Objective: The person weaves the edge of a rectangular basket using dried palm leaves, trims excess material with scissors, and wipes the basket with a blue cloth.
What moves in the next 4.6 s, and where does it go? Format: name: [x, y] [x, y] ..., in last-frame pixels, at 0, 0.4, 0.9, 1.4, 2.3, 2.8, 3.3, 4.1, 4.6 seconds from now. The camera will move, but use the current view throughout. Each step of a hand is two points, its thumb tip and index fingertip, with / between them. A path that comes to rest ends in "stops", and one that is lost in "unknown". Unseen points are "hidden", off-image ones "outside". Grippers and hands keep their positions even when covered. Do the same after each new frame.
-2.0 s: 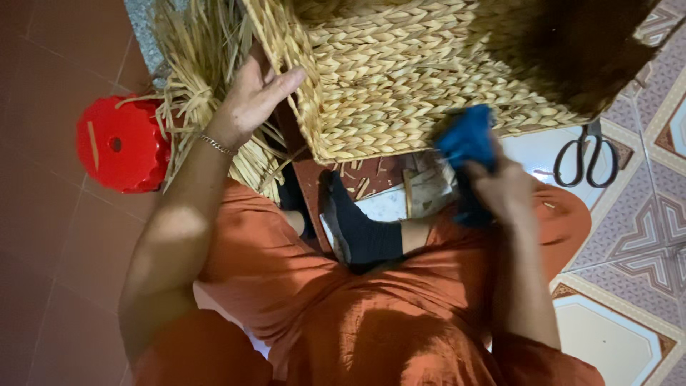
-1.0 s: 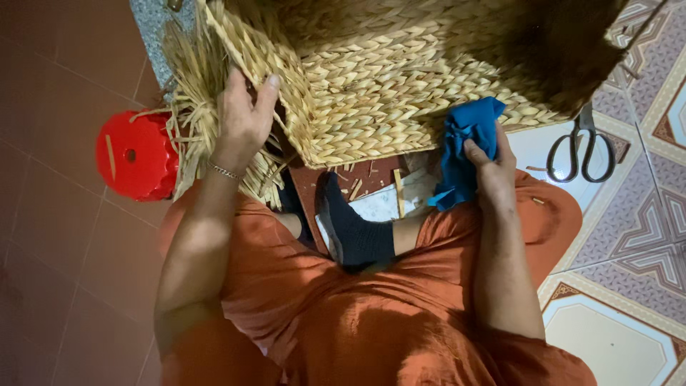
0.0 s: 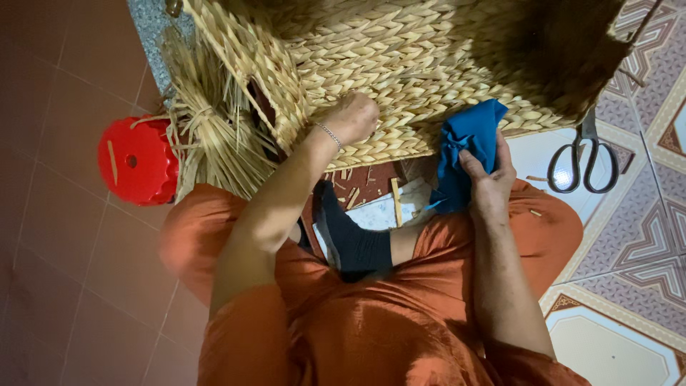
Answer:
rectangular woven basket: [413, 58] [412, 57] [411, 51] [412, 49] [426, 58] [426, 44] [428, 34] [439, 19] [431, 14]
blue cloth: [467, 148] [465, 151] [463, 146] [464, 149] [474, 146] [471, 149] [472, 145] [470, 141] [420, 107]
dried leaf scrap: hidden hidden hidden hidden [264, 235] [310, 211] stops
left hand: [363, 123]/[364, 131] [371, 127]/[370, 132] [361, 124]/[362, 131] [376, 106]/[381, 105] [259, 174]/[264, 179] [320, 123]/[317, 118] [316, 133]/[316, 123] [240, 59]/[187, 28] [255, 24]/[262, 48]
right hand: [464, 154]/[490, 126] [461, 154]/[488, 130] [461, 153]/[488, 128] [461, 155]/[488, 130] [468, 151]/[492, 125] [467, 153]/[493, 126] [467, 151]/[491, 124] [467, 147]/[494, 120] [414, 120]/[441, 82]

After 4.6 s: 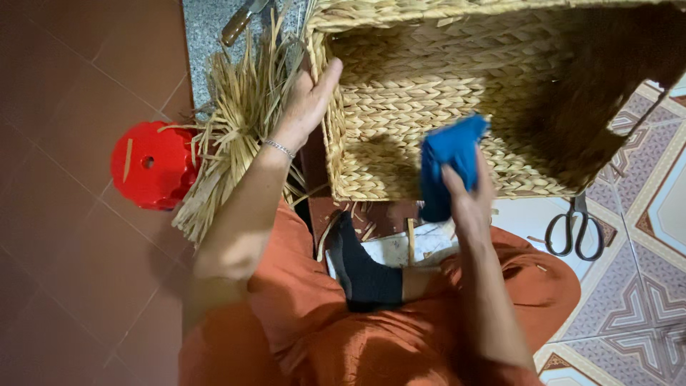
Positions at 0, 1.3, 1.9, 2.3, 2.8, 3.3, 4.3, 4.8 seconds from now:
rectangular woven basket: [477, 91] [466, 93] [468, 90] [456, 107] [456, 108] [451, 108] [447, 110] [448, 112]
blue cloth: [450, 161] [349, 158] [348, 129] [381, 129] [464, 133] [360, 158] [395, 150] [401, 149]
left hand: [336, 65]/[328, 85] [317, 66]/[307, 53] [321, 72]/[316, 62] [333, 82]/[310, 81] [336, 76]/[318, 36] [335, 73]/[314, 41] [333, 72]/[316, 38] [338, 74]/[322, 44]
right hand: [445, 170]/[470, 144] [345, 159]/[357, 149] [343, 129]/[353, 117] [378, 161]/[383, 136] [475, 156]/[467, 143] [376, 174]/[373, 166] [416, 168]/[407, 160] [403, 172]/[404, 166]

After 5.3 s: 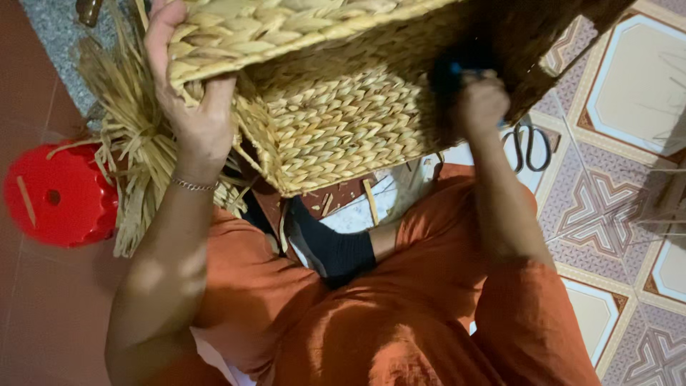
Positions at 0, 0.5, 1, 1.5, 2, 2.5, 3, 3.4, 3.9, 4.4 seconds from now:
rectangular woven basket: [375, 70] [370, 68] [377, 67] [413, 46] [387, 49] [380, 32] [366, 46] [386, 26] [365, 43] [420, 46]
blue cloth: [459, 75] [296, 144] [476, 85] [377, 165] [668, 54] [193, 108] [621, 32] [190, 104] outside [183, 23]
left hand: [228, 57]/[185, 13] [232, 55]/[183, 6] [238, 57]/[197, 19] [255, 94]/[213, 25] [204, 77]/[168, 31] [172, 62]/[176, 37] [166, 68]/[167, 33] [165, 63]/[183, 42] [172, 80]/[165, 41] [201, 88]/[194, 49]
right hand: [460, 90]/[460, 79] [307, 164]/[297, 152] [461, 108]/[468, 91] [391, 184]/[388, 161] [624, 134]/[657, 109] [251, 154]/[209, 124] [571, 84]/[584, 45] [243, 151]/[200, 112] [605, 32]/outside [256, 59]/[206, 31]

